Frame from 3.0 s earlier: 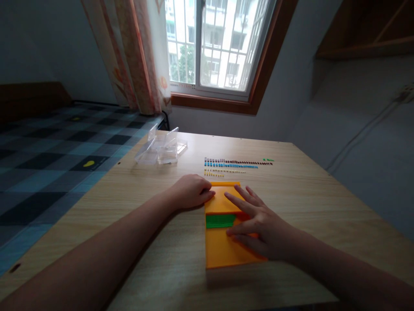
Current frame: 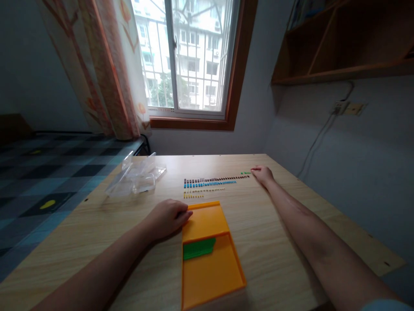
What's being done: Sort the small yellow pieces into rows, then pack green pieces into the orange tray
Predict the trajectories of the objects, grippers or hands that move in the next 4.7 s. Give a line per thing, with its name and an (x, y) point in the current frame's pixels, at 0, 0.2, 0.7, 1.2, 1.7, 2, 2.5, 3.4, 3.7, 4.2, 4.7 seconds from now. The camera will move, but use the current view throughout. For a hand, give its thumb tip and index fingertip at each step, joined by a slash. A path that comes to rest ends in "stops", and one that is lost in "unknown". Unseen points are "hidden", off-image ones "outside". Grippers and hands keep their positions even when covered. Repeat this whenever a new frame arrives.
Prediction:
small green piece: (248, 173) (248, 173) (249, 172) (250, 174) (215, 250) (216, 257) (219, 254) (214, 253) stops
right hand: (252, 168)/(253, 166) (250, 171)/(250, 171) (250, 172)/(250, 172) (250, 173)/(251, 174) (221, 251)/(221, 256) (222, 262)/(222, 266) (224, 257)/(225, 260) (222, 258)/(217, 265) (223, 258)/(217, 264) (222, 260)/(219, 267) (221, 260)/(220, 266)

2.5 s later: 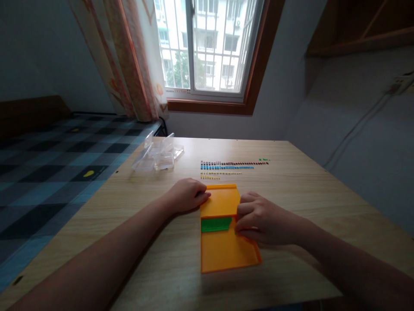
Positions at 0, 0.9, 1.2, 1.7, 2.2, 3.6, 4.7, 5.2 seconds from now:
small green piece: (235, 230) (230, 228) (230, 228) (231, 229) (230, 229) (228, 226) stops
right hand: (238, 233)/(239, 236) (237, 234)/(231, 239) (238, 234)/(231, 238) (237, 235)/(233, 240) (236, 235)/(234, 240) (271, 157)/(269, 156) (258, 157)/(259, 157) (258, 159)/(259, 158)

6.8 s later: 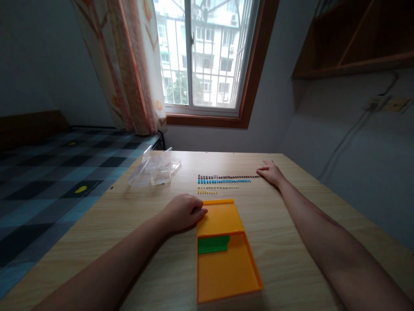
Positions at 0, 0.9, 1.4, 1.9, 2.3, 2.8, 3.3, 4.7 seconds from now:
small green peg: hidden (244, 197) (230, 270) (232, 264) (234, 264) (232, 250) (230, 245) (230, 247)
small green peg: hidden (244, 197) (230, 271) (231, 266) stops
right hand: (257, 172)/(257, 170) (249, 196)/(245, 195) (235, 270)/(232, 274) (236, 266)/(229, 262) (245, 263)/(239, 266) (241, 252)/(233, 254) (238, 250)/(232, 252) (238, 250)/(231, 251)

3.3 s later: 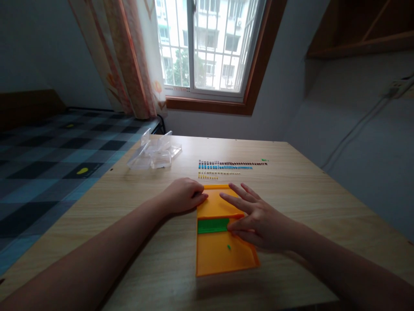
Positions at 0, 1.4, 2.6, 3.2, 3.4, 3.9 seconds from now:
small green peg: (229, 247) (229, 247) (230, 246) (231, 233) (229, 228) (229, 227)
right hand: (236, 232)/(229, 233) (236, 231)/(228, 233) (242, 249)/(233, 252) (241, 235)/(234, 239) (239, 229)/(232, 233) (239, 228)/(231, 231)

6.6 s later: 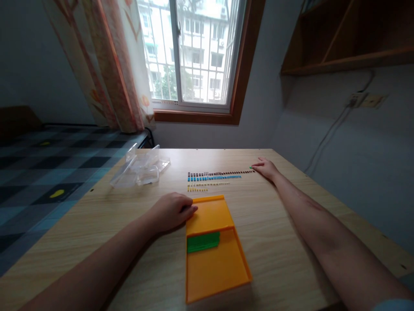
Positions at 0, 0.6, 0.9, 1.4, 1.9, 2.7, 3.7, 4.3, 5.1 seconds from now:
short green piece: (251, 167) (251, 168) (257, 163) (240, 191) (221, 257) (222, 259) (220, 248) stops
tiny green piece: (250, 167) (251, 168) (257, 162) (241, 189) (223, 257) hidden hidden hidden hidden
right hand: (252, 168)/(252, 165) (252, 168)/(252, 166) (258, 162)/(258, 162) (244, 191)/(243, 191) (226, 256)/(226, 263) (231, 259)/(228, 265) (229, 248)/(225, 255) stops

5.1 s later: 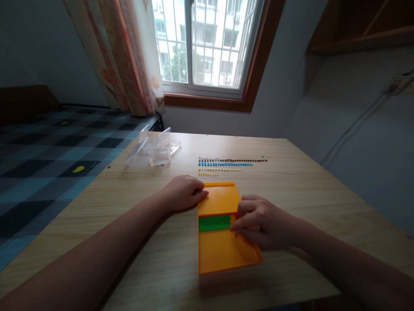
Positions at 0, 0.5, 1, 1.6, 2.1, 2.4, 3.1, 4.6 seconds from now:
right hand: (238, 231)/(232, 236) (237, 230)/(234, 234) (238, 228)/(234, 233) (236, 232)/(233, 237) (243, 205)/(240, 209) (274, 160)/(270, 160) (263, 154)/(265, 153) (271, 147)/(271, 147)

